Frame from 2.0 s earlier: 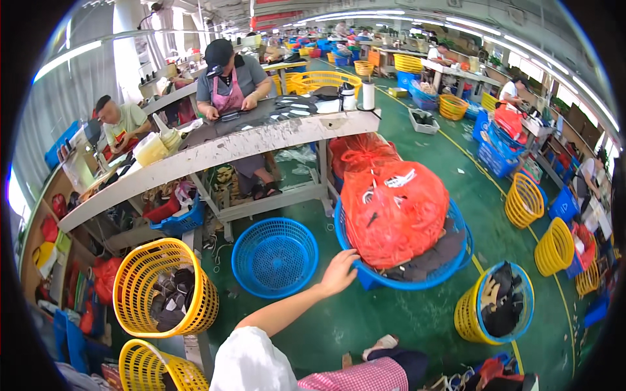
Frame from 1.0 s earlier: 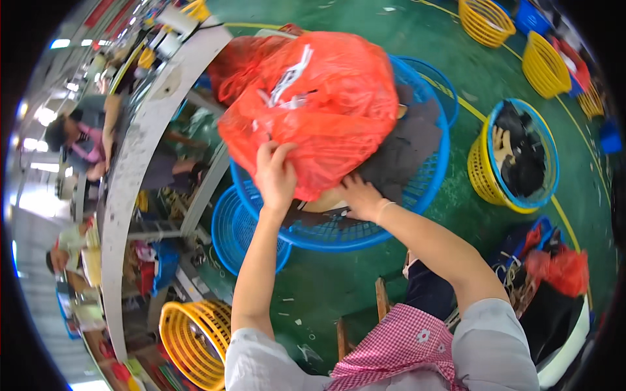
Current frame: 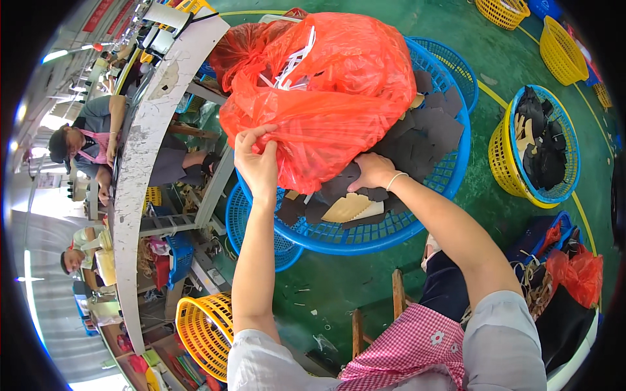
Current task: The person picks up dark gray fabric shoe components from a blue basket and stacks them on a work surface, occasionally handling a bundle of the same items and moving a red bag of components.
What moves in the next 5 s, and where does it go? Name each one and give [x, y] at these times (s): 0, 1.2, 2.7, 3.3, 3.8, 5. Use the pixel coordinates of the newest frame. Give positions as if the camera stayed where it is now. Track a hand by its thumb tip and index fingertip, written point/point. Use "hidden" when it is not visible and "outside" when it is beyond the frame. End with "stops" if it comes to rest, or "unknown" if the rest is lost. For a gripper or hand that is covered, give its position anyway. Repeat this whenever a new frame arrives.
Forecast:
red plastic bag of components: [323, 96] outside stops
loose stack of gray fabric pieces: [347, 181] [567, 261] outside stops
left hand: [270, 143]/[271, 127] [564, 249]/[569, 220] outside outside outside outside
right hand: [351, 193]/[354, 164] [555, 298]/[565, 271] outside outside outside outside

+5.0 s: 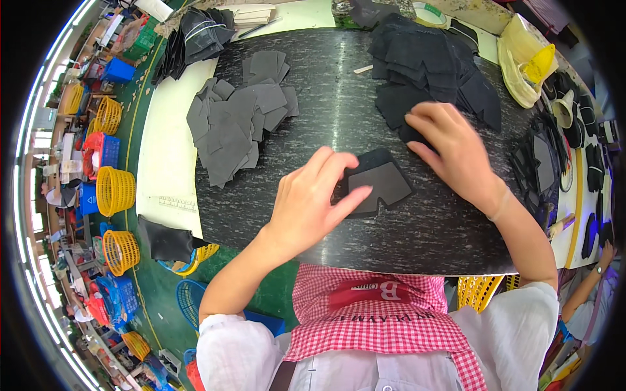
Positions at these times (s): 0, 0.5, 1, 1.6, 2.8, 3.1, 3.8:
gray notched fabric piece: hidden hidden [353, 166] [383, 191] [349, 173] hidden hidden
black notched fabric piece: [403, 108] [438, 110] [398, 199] [398, 199] hidden hidden hidden
black notched fabric piece: hidden hidden hidden [416, 116] [375, 181] [382, 163] [382, 163]
left hand: [351, 183]/[353, 167] [412, 142]/[421, 127] [335, 92]/[384, 76] [360, 205]/[363, 158] [292, 133]/[289, 119] [261, 151]/[251, 130] [239, 186]/[233, 172]
right hand: [416, 136]/[415, 121] [460, 102]/[448, 101] [383, 223]/[382, 157] [402, 200]/[398, 171] [402, 216]/[389, 192] [275, 131]/[259, 118] [269, 147]/[248, 139]

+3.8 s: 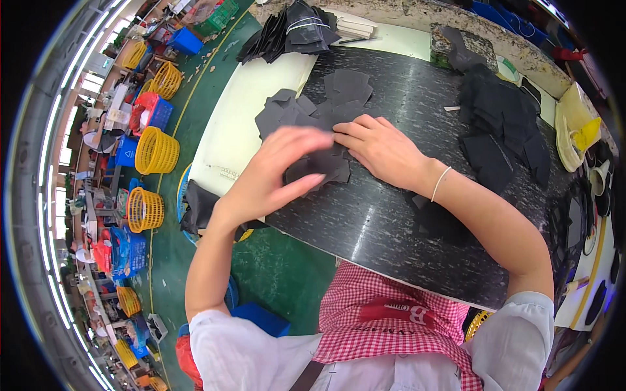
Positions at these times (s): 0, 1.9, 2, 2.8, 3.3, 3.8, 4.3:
gray notched fabric piece: hidden [448, 218] [445, 218] [445, 216] [421, 215] hidden hidden
black notched fabric piece: [488, 160] [488, 160] [488, 160] [489, 157] [451, 215] [441, 219] [441, 219]
left hand: [326, 179]/[324, 165] [422, 233]/[436, 185] [425, 228]/[441, 182] [426, 274]/[460, 232] [464, 179]/[481, 157] [323, 134]/[326, 117] [315, 119]/[311, 115]
right hand: [353, 153]/[335, 139] [455, 240]/[454, 224] [457, 235]/[456, 217] [487, 195]/[492, 177] [472, 253]/[471, 229] [351, 135]/[340, 115] [348, 135]/[338, 116]

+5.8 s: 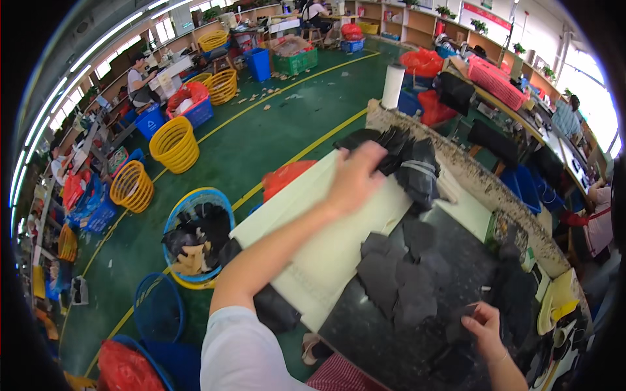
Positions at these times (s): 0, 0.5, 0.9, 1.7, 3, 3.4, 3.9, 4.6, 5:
tied bundle of dark fabric pieces: [399, 161] [391, 171] [386, 164] [456, 203] [451, 193] stops
black notched fabric piece: [452, 364] [452, 364] [452, 364] [452, 364] [452, 364] [452, 364] [452, 364] [452, 364] outside
gray notched fabric piece: [462, 321] hidden hidden hidden hidden hidden [427, 384] [444, 356] outside
left hand: [377, 183]/[376, 154] [353, 154]/[351, 131] [356, 147]/[360, 135] [451, 218]/[448, 180] [319, 316]/[323, 288] [287, 307]/[282, 297] [415, 376]/[434, 352] [425, 347]/[432, 339] [406, 342]/[409, 341]
right hand: [461, 320]/[462, 314] [445, 226]/[445, 221] [410, 165]/[406, 171] [486, 208]/[484, 211] [363, 357]/[359, 349] [327, 350]/[326, 341] [435, 385]/[450, 369] [437, 371]/[459, 349] outside/[403, 384]

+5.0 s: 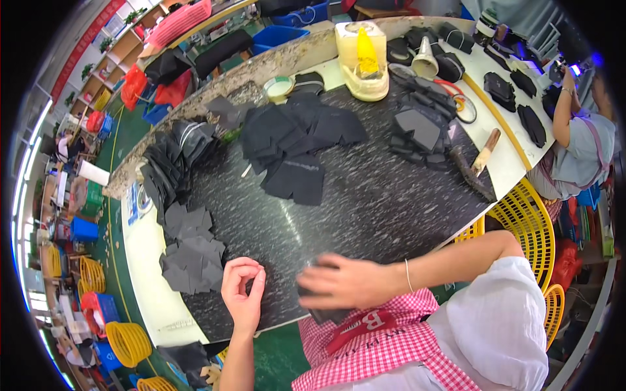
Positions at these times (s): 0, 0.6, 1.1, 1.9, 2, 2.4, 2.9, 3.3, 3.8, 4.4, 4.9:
black notched fabric piece: [295, 179] [288, 177] [318, 249] hidden hidden hidden [314, 232] [314, 232] hidden hidden hidden
gray notched fabric piece: hidden hidden hidden hidden [128, 277] [290, 262] [324, 252] [327, 252] hidden hidden hidden
black notched fabric piece: hidden hidden [282, 182] [282, 182] [282, 182] [282, 182] [282, 182] [290, 174] [316, 248] [314, 242] [314, 242]
gray notched fabric piece: hidden hidden hidden hidden hidden hidden hidden hidden hidden [201, 273] [307, 215]
gray notched fabric piece: hidden hidden hidden hidden hidden hidden hidden hidden hidden [190, 277] [218, 264]
left hand: [260, 275]/[257, 273] [296, 225]/[292, 214] [288, 214]/[279, 184] [172, 278]/[167, 273] [142, 287]/[136, 284] [275, 272]/[256, 243] [309, 261]/[299, 235] [315, 223]/[310, 199] [267, 242]/[250, 226] [182, 286]/[183, 281] [197, 260]/[206, 251]
right hand: [335, 310]/[303, 299] [315, 201]/[300, 181] [358, 257]/[337, 243] [236, 274]/[223, 270] [232, 276]/[220, 269] [298, 256]/[287, 251] [334, 239]/[322, 222] [315, 171]/[300, 164] [347, 258]/[330, 253] [215, 244]/[202, 236] [313, 216]/[306, 195]

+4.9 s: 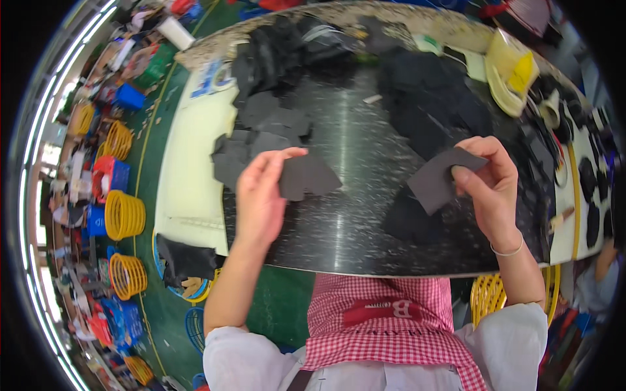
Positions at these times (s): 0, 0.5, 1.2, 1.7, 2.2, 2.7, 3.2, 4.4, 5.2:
gray notched fabric piece: [442, 179] [416, 224] [412, 222] [412, 222] hidden hidden hidden hidden hidden
gray notched fabric piece: [308, 176] [375, 261] [368, 191] [392, 173] [425, 207] [419, 213] [416, 221] hidden hidden
black notched fabric piece: hidden [419, 123] [419, 123] [442, 154] [414, 226] [414, 226] [414, 226] hidden hidden
black notched fabric piece: hidden hidden hidden [427, 117] [427, 117] [427, 117] [438, 187] [412, 219] hidden
gray notched fabric piece: hidden hidden hidden hidden hidden hidden hidden [269, 152] [389, 210]
left hand: [282, 159]/[297, 156] [392, 234]/[405, 186] [384, 150]/[389, 135] [411, 145]/[420, 131] [413, 197]/[421, 172] [404, 209]/[404, 185] [424, 159]/[427, 137] [271, 181]/[268, 169] [375, 203]/[375, 175]
right hand: [446, 182]/[452, 160] [428, 220]/[429, 204] [429, 164]/[418, 146] [470, 199]/[467, 181] [432, 215]/[430, 180] [441, 180]/[442, 159] [462, 212]/[454, 198] [290, 166]/[275, 161] [399, 203]/[387, 169]

